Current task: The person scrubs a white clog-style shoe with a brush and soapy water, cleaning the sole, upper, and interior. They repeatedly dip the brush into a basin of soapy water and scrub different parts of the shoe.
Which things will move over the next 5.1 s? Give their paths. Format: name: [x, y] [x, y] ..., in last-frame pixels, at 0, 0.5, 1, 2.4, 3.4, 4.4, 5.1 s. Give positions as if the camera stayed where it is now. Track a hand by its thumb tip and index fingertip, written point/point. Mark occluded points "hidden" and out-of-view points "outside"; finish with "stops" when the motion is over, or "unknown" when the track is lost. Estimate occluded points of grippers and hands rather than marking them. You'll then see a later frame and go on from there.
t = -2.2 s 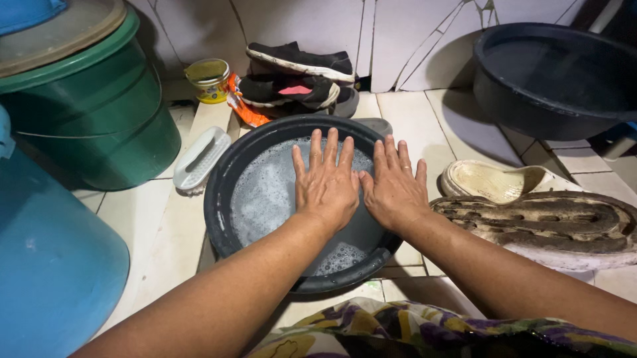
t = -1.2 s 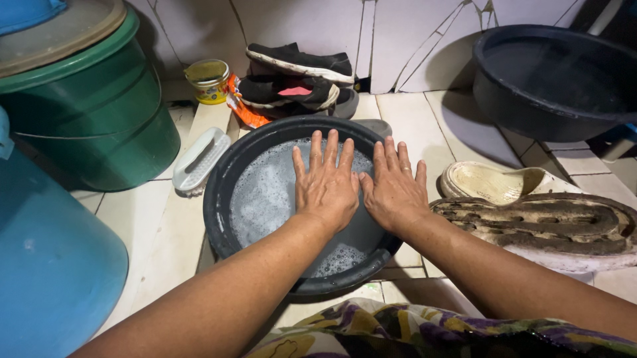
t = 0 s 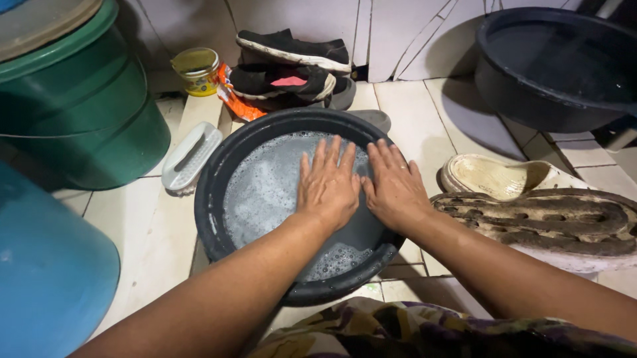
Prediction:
white scrub brush: [191, 158] [191, 158] [191, 158] [191, 158] [204, 139] [353, 181] [463, 132]
white clog with teal charm: [539, 227] [539, 227] [527, 221] [446, 138] [428, 154] [449, 162] [504, 186]
left hand: [356, 178]/[349, 144] [344, 187]/[344, 176] [359, 208]/[349, 191] [343, 140]/[350, 142] [196, 156]/[189, 142] [357, 187]/[348, 171] [470, 147]/[446, 122]
right hand: [364, 180]/[374, 143] [399, 175]/[405, 143] [584, 194]/outside [445, 146]/[462, 111] [428, 203]/[449, 147] [457, 181]/[473, 173] [496, 207]/[513, 190]

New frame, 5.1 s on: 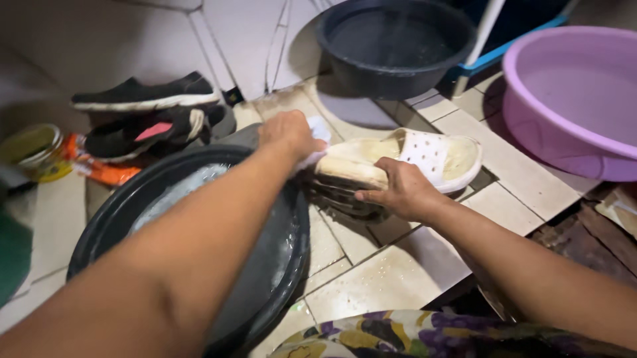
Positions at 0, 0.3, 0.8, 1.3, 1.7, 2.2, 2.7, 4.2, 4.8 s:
white scrub brush: [315, 137] [360, 147] [353, 150] [344, 158] [371, 147] [276, 154] [138, 247] [239, 213] [107, 200]
white clog with teal charm: [348, 181] [364, 183] [373, 185] [383, 187] [392, 172] [358, 155] [324, 150] [269, 105] [162, 137]
black basin of soapy water: [194, 254] [194, 254] [194, 254] [194, 254] [194, 254] [194, 254] [210, 236] [274, 182] [251, 178]
left hand: [326, 148]/[301, 131] [372, 150]/[344, 132] [360, 142]/[365, 135] [387, 137]/[366, 144] [401, 121]/[370, 122] [277, 114]/[275, 114] [117, 234]/[101, 233] [221, 204]/[216, 197] [84, 200]/[89, 194]
right hand: [359, 197]/[372, 175] [373, 198]/[385, 177] [408, 196]/[407, 178] [408, 197]/[411, 180] [405, 183]/[411, 158] [379, 169]/[398, 142] [343, 162]/[361, 146] [303, 134]/[314, 111] [206, 156]/[230, 136]

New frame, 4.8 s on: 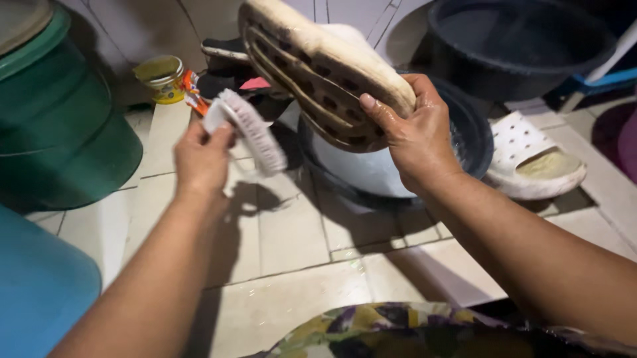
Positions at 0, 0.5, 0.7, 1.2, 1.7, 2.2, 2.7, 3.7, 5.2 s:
white scrub brush: [247, 131] [251, 134] [301, 164] [275, 168] [244, 159] [247, 159] [238, 166] [248, 155] [217, 179]
white clog with teal charm: [326, 76] [287, 155] [282, 186] [286, 196] [280, 188] [277, 190] [280, 199] [273, 188] [275, 182]
left hand: [230, 127]/[233, 124] [260, 122]/[252, 103] [301, 157]/[296, 145] [304, 161]/[282, 147] [280, 151]/[255, 145] [277, 145]/[252, 141] [263, 144]/[241, 151] [279, 137]/[258, 137] [231, 155]/[216, 167]
right hand: [365, 99]/[381, 86] [301, 182]/[317, 159] [294, 202]/[306, 170] [297, 218]/[313, 197] [296, 222]/[309, 201] [295, 223]/[306, 203] [300, 220]/[318, 206] [284, 214]/[298, 186] [323, 197]/[333, 177]

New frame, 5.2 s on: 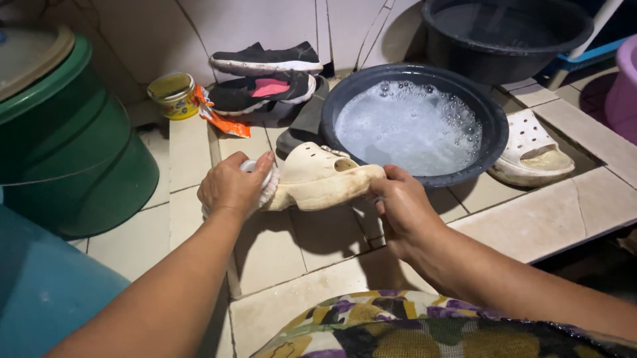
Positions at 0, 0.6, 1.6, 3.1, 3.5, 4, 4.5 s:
white scrub brush: [257, 182] [305, 154] [268, 168] [310, 149] [299, 157] [309, 158] [338, 148]
white clog with teal charm: [317, 179] [317, 193] [314, 180] [322, 198] [322, 201] [326, 203] [334, 205]
left hand: [270, 157]/[253, 170] [329, 143]/[298, 145] [290, 140]/[265, 152] [330, 133]/[305, 141] [320, 139]/[295, 142] [327, 139]/[300, 146] [353, 131]/[326, 137]
right hand: [369, 188]/[370, 170] [331, 179]/[340, 170] [343, 170]/[363, 142] [352, 204]/[344, 156] [361, 210]/[345, 167] [367, 212]/[351, 172] [366, 203]/[362, 177]

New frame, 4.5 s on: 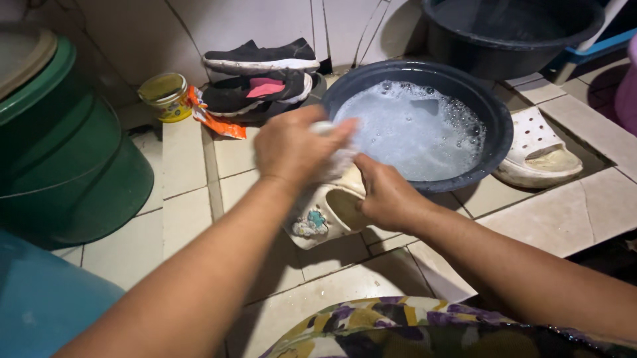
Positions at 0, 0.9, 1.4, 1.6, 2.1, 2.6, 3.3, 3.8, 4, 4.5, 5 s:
white scrub brush: [328, 149] [298, 162] [269, 173] [307, 176] [291, 173] [264, 176] [297, 169] [274, 172] [286, 180] [232, 132] [281, 107]
white clog with teal charm: [326, 207] [326, 201] [321, 212] [325, 218] [319, 216] [316, 219] [324, 216] [319, 219] [323, 219] [309, 191] [311, 191]
left hand: [343, 131]/[317, 138] [311, 144]/[288, 153] [289, 152]/[268, 160] [323, 161]/[300, 158] [318, 161]/[298, 154] [312, 165]/[290, 158] [321, 153]/[300, 156] [289, 144]/[264, 154] [294, 153]/[270, 160] [267, 85]/[243, 105] [292, 82]/[260, 81]
right hand: [359, 204]/[355, 177] [361, 207]/[353, 173] [357, 218]/[354, 178] [338, 222]/[350, 192] [334, 225]/[346, 198] [335, 227]/[345, 200] [340, 220]/[350, 195] [306, 237]/[316, 197] [309, 221]/[320, 191] [313, 181]/[323, 151] [313, 176]/[326, 152]

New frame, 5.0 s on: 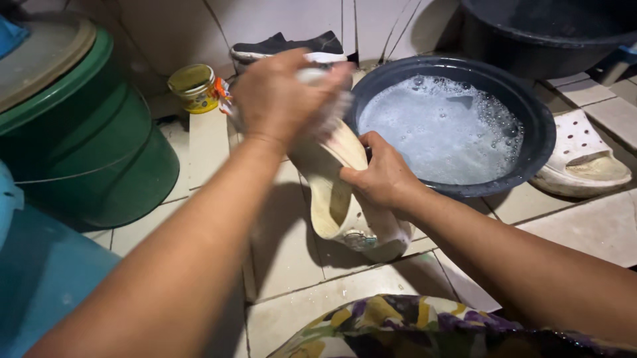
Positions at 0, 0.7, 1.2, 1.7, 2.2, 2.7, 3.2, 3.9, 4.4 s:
white scrub brush: [317, 99] [360, 97] [355, 69] [354, 125] [348, 138] [325, 157] [307, 167] [353, 139] [286, 130]
white clog with teal charm: [340, 187] [328, 193] [345, 148] [356, 187] [357, 185] [360, 189] [355, 184] [364, 182] [348, 180]
left hand: [331, 74]/[297, 72] [399, 56]/[350, 64] [369, 23]/[335, 47] [369, 92]/[339, 101] [361, 111]/[336, 123] [341, 133]/[317, 141] [327, 137]/[301, 147] [369, 120]/[337, 124] [312, 76]/[301, 92]
right hand: [344, 171]/[357, 148] [346, 153]/[346, 115] [371, 133]/[379, 90] [387, 182]/[391, 145] [389, 176]/[400, 147] [393, 186]/[408, 158] [387, 179]/[406, 152] [382, 172]/[409, 150] [387, 152]/[385, 166]

